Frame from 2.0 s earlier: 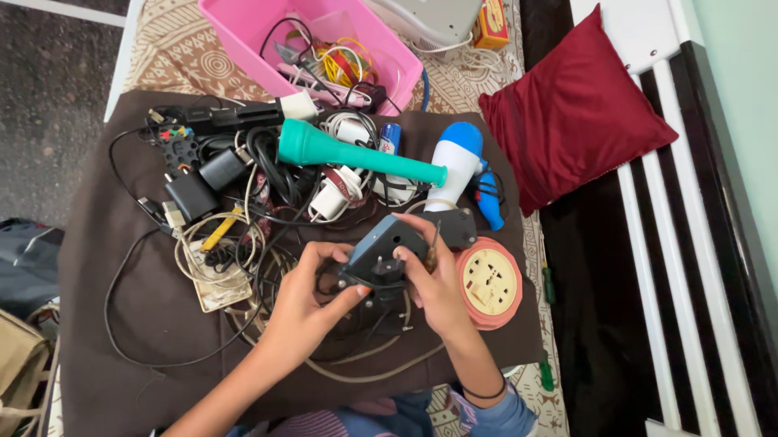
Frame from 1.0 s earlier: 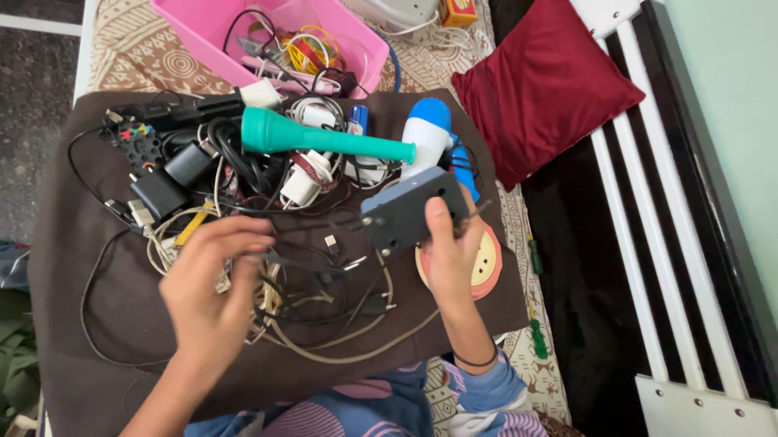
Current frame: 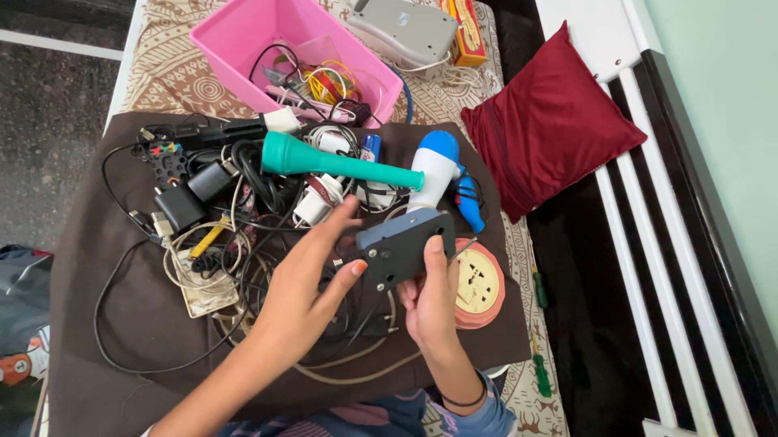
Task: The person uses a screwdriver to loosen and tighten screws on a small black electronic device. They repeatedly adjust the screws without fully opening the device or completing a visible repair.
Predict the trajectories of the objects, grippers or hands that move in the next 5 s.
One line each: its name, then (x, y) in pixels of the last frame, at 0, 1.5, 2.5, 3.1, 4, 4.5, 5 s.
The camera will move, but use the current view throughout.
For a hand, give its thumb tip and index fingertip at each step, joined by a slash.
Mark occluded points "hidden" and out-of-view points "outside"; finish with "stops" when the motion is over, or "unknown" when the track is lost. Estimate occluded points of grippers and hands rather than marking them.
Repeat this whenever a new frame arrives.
small black and blue-grey electronic device: (405, 248) (343, 260) (334, 254) stops
amber-handled screwdriver: (459, 252) (397, 288) (400, 271) (396, 270) (375, 273) (369, 278) (370, 277)
left hand: (361, 273)/(352, 226) (357, 288)/(322, 231) (354, 276)/(316, 221) (356, 276)/(320, 221) (357, 276)/(319, 221) (355, 275)/(319, 222) (354, 274)/(321, 227)
right hand: (442, 238)/(418, 241) (393, 302)/(400, 254) (418, 277)/(415, 264) (413, 276)/(412, 262) (383, 291)/(394, 274) (375, 294)/(386, 280) (388, 295)/(382, 279)

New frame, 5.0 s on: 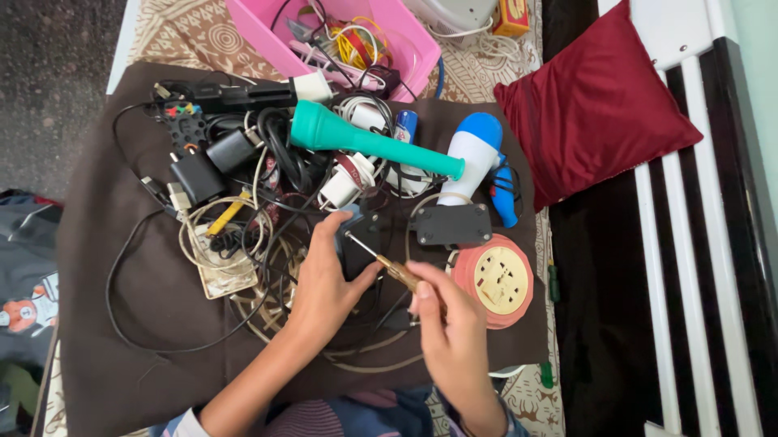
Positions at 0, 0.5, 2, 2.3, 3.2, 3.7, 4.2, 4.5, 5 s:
small black and blue-grey electronic device: (359, 242) (364, 242) (367, 244) (367, 240) (367, 235) (370, 237) stops
amber-handled screwdriver: (397, 271) (398, 268) (396, 257) (395, 254) (400, 252) (403, 251) (411, 253) (407, 251) (401, 239)
left hand: (378, 264)/(348, 212) (383, 267)/(362, 217) (382, 265)/(362, 212) stops
right hand: (416, 291)/(410, 273) (402, 279)/(393, 267) (403, 267)/(399, 254) (397, 272)/(395, 245) (408, 252)/(395, 272) (404, 264)/(402, 249) (405, 259)/(403, 246) (413, 250)/(398, 256) (430, 268)/(404, 229)

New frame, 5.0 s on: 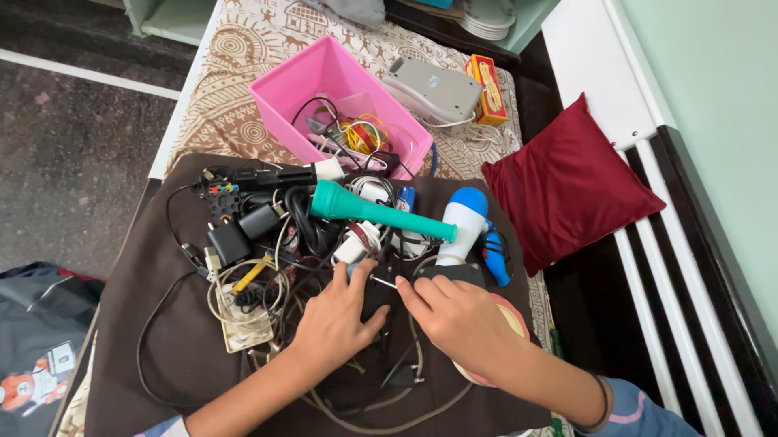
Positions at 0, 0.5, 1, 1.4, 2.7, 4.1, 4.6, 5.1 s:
right hand: (426, 314)/(401, 278) (403, 290)/(416, 298) (403, 302)/(410, 281) (397, 299)/(412, 288) (402, 302)/(421, 300) (399, 306)/(419, 295) (394, 300)/(419, 298) (404, 303)/(415, 290)

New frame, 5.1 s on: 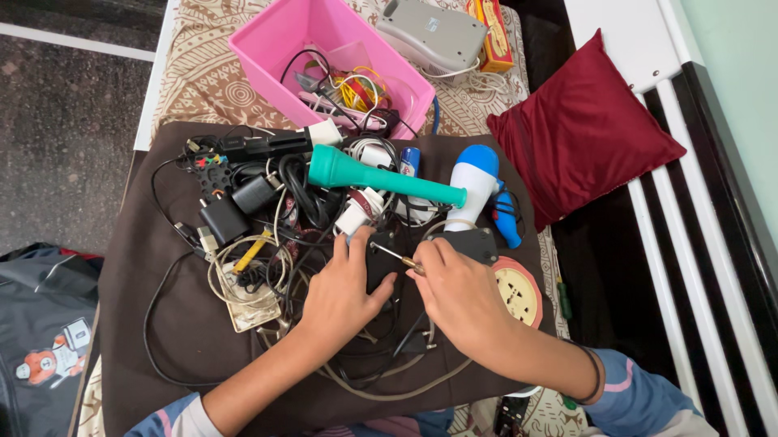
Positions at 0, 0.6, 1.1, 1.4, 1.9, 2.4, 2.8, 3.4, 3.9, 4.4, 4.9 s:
right hand: (411, 277)/(421, 263) (403, 276)/(414, 268) (397, 277)/(404, 259) (414, 261)/(406, 266) (407, 275)/(412, 258) (406, 276)/(419, 259) (404, 273)/(423, 273) (401, 277)/(415, 266) (404, 281)/(404, 256) (397, 279)/(420, 268) (404, 281)/(425, 273)

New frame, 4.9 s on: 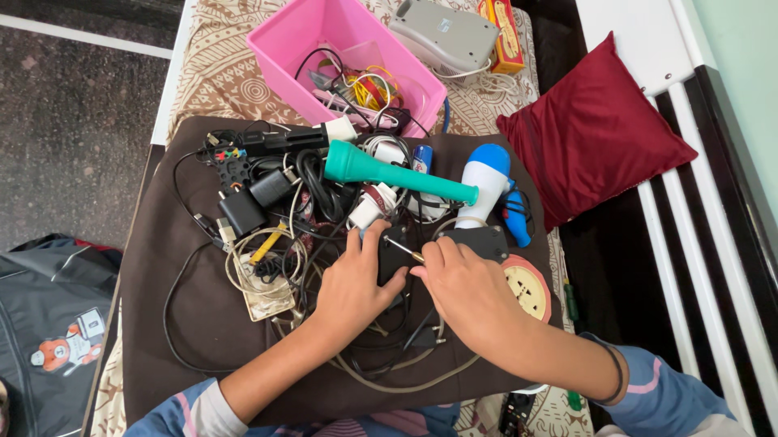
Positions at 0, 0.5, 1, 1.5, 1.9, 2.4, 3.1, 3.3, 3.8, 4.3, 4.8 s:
amber-handled screwdriver: (417, 256) (414, 253) (416, 257) (415, 257) (416, 256) (415, 254) (410, 253) (405, 249) (406, 251) (448, 238) (400, 245)
right hand: (416, 273)/(437, 265) (411, 268)/(435, 271) (419, 272)/(429, 257) (421, 277)/(427, 263) (422, 273)/(426, 253) (418, 273)/(424, 256) (436, 289)/(414, 244) (436, 286)/(409, 243) (429, 284)/(413, 250) (419, 253)/(423, 245) (384, 250)/(391, 235)

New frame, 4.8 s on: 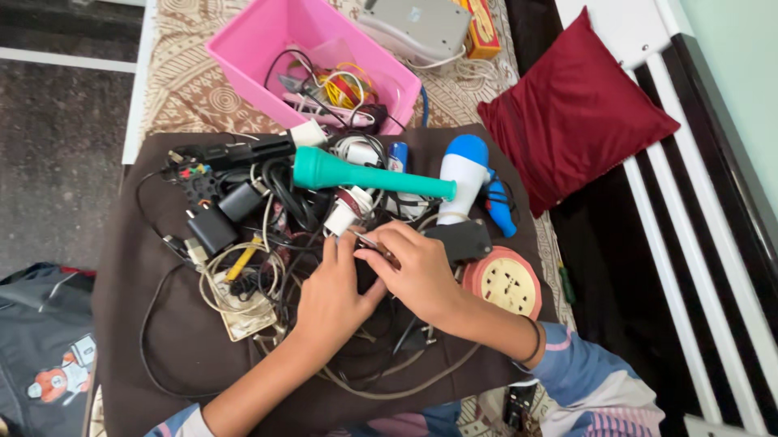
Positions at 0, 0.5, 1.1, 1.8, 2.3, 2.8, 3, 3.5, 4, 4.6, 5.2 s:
small black and blue-grey electronic device: (365, 261) (364, 263) (366, 264) (354, 264) (340, 263) (354, 263) (353, 270) (350, 272) (337, 267) (346, 261) (348, 266)
amber-handled screwdriver: (378, 249) (379, 257) (568, 284) (559, 282) (573, 250) (586, 222) (591, 211) (542, 194) (491, 175) (489, 182) (486, 195)
left hand: (384, 278)/(354, 231) (385, 281)/(355, 232) (382, 277)/(353, 231) (374, 277)/(338, 228) (360, 281)/(319, 232) (370, 274)/(336, 227) (370, 279)/(337, 231) (366, 284)/(334, 234) (356, 280)/(317, 234) (362, 272)/(328, 227) (365, 274)/(332, 230)
right hand: (362, 255)/(368, 239) (369, 260)/(369, 243) (514, 289)/(519, 282) (549, 276)/(552, 271) (516, 340)/(517, 339) (533, 303)/(524, 300) (560, 218)/(555, 214) (455, 117)/(452, 117) (493, 178)/(490, 170) (499, 194)/(499, 191) (495, 212)/(488, 213)

